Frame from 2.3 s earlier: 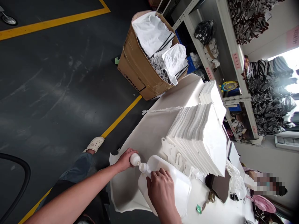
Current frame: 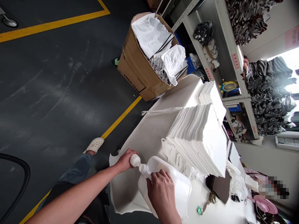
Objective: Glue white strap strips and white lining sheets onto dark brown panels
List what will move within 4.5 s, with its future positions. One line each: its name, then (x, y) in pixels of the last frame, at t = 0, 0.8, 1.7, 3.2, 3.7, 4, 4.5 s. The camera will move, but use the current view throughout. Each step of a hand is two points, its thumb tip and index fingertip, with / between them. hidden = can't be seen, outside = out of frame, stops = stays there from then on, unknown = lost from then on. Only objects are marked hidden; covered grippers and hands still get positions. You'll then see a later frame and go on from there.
white plastic jug: (166, 187) (166, 186) (166, 186) (167, 188) (169, 192) (170, 194) (179, 204)
small white squeeze bottle: (134, 161) (133, 161) (134, 160) (135, 162) (136, 163) (137, 166) (147, 175)
left hand: (137, 164)/(138, 154) (137, 165)/(138, 154) (137, 164)/(137, 154) (138, 166)/(139, 155) (140, 168)/(140, 157) (140, 173)/(142, 159) (151, 184)/(152, 167)
right hand: (152, 178)/(151, 185) (152, 178)/(151, 184) (152, 178)/(151, 185) (154, 180)/(153, 187) (157, 184)/(157, 191) (160, 187)/(161, 195) (179, 205)/(179, 206)

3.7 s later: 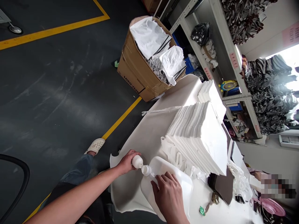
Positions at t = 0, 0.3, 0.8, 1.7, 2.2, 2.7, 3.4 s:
white plastic jug: (168, 187) (169, 188) (174, 194) (193, 205) stops
small white squeeze bottle: (136, 162) (137, 164) (147, 173) (174, 195) (176, 199) (175, 206) (175, 216)
left hand: (140, 166)/(140, 155) (140, 171)/(142, 157) (150, 182)/(152, 165) (175, 209)/(179, 189) (177, 215)/(180, 193) outside/(179, 201) outside/(181, 210)
right hand: (156, 180)/(156, 187) (159, 182)/(160, 191) (177, 200)/(178, 201) outside outside outside outside/(220, 223)

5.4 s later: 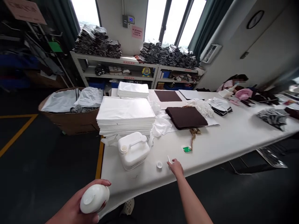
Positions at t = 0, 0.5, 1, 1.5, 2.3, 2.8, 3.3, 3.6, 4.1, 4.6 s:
small white squeeze bottle: hidden (99, 194) (101, 192) (66, 194) (32, 212) (29, 216) (37, 215) (31, 221) (38, 215) (74, 197)
white pointed nozzle cap: (170, 161) (178, 163) (130, 170) (111, 171) (97, 171) (91, 174) (101, 172) (99, 171) (100, 171) (110, 174)
right hand: (170, 161)/(172, 161) (175, 163)/(174, 164) (109, 185)/(115, 172) (70, 190)/(83, 173) (41, 196)/(54, 189) (40, 198)/(59, 175) (59, 186)/(72, 180) (61, 181)/(67, 180) (57, 189)/(71, 177) (77, 187)/(88, 177)

